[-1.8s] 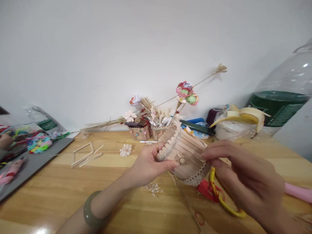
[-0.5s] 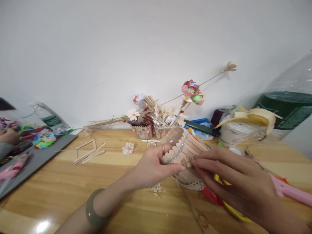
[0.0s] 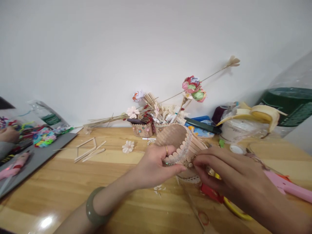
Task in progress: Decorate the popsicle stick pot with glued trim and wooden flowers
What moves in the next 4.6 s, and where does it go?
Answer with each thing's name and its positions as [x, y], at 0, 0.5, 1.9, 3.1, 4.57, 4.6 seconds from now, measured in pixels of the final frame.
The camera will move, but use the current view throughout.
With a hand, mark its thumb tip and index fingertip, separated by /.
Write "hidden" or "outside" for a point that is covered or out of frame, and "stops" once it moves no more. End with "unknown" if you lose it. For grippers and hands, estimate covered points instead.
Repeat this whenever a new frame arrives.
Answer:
popsicle stick pot with lace trim: [184, 151] [183, 147] [190, 154] [188, 158] stops
left hand: [187, 168]/[175, 169] [185, 159]/[180, 156] [190, 167]/[183, 151] [190, 175]/[171, 176] [187, 168]/[180, 169] [188, 169]/[180, 169]
right hand: [202, 160]/[197, 166] [206, 160]/[203, 169] [195, 154]/[203, 149] [200, 171]/[203, 167] [197, 170]/[199, 164] [197, 170]/[199, 165]

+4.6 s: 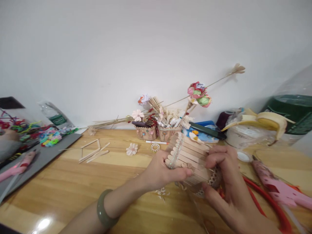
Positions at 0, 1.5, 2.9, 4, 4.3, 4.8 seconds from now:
popsicle stick pot with lace trim: [194, 162] [173, 161] [175, 151] [182, 169] [181, 158] [168, 152]
left hand: [195, 174]/[187, 174] [169, 148]/[154, 157] [169, 137]/[171, 142] [178, 157]/[180, 161] [173, 149]/[176, 151] [167, 135]/[168, 139]
right hand: [204, 176]/[207, 171] [175, 179]/[182, 156] [183, 160]/[191, 147] [196, 153]/[191, 153] [239, 142]/[231, 154] [217, 142]/[215, 136]

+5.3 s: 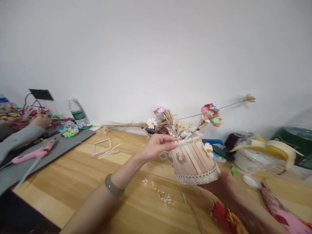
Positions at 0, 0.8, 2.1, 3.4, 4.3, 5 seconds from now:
popsicle stick pot with lace trim: [194, 161] [186, 148] [186, 154] [178, 166] [187, 182] [183, 155]
left hand: [179, 145]/[179, 142] [184, 145]/[183, 143] [185, 149]/[184, 142] [180, 157]/[182, 159] [170, 158]/[172, 165] [177, 160]/[172, 159]

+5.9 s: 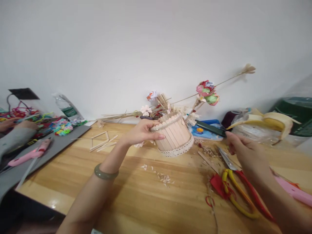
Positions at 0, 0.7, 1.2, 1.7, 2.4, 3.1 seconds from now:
popsicle stick pot with lace trim: [174, 135] [167, 128] [169, 127] [168, 128] [173, 135] [172, 128]
left hand: [164, 137]/[162, 135] [152, 125]/[153, 124] [153, 120]/[152, 119] [152, 115]/[154, 113] [157, 120]/[161, 118] [153, 117]/[158, 115]
right hand: [225, 131]/[229, 146] [212, 145]/[204, 134] [180, 141]/[185, 149] [213, 115]/[205, 115] [225, 116]/[223, 133] [186, 137]/[188, 146]

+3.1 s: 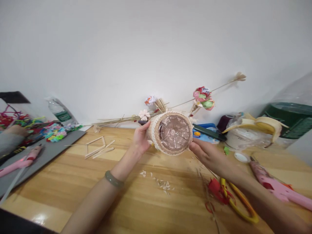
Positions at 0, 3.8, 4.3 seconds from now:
popsicle stick pot with lace trim: [171, 133] [200, 170] [201, 170]
left hand: [152, 122]/[157, 120] [196, 163]/[194, 164] [197, 163]/[191, 165]

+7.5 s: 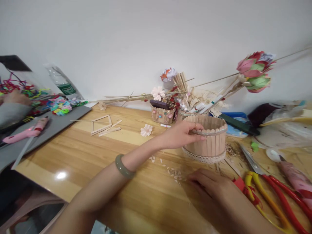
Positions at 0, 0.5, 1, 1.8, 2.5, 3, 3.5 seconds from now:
small wooden petal piece: hidden hidden hidden hidden hidden [222, 149] [214, 139]
right hand: [197, 179]/[187, 185] [184, 174]/[177, 179] [180, 172]/[175, 177] [180, 172]/[176, 177] [179, 170]/[176, 177] [225, 150]/[220, 153] [218, 142]/[217, 140]

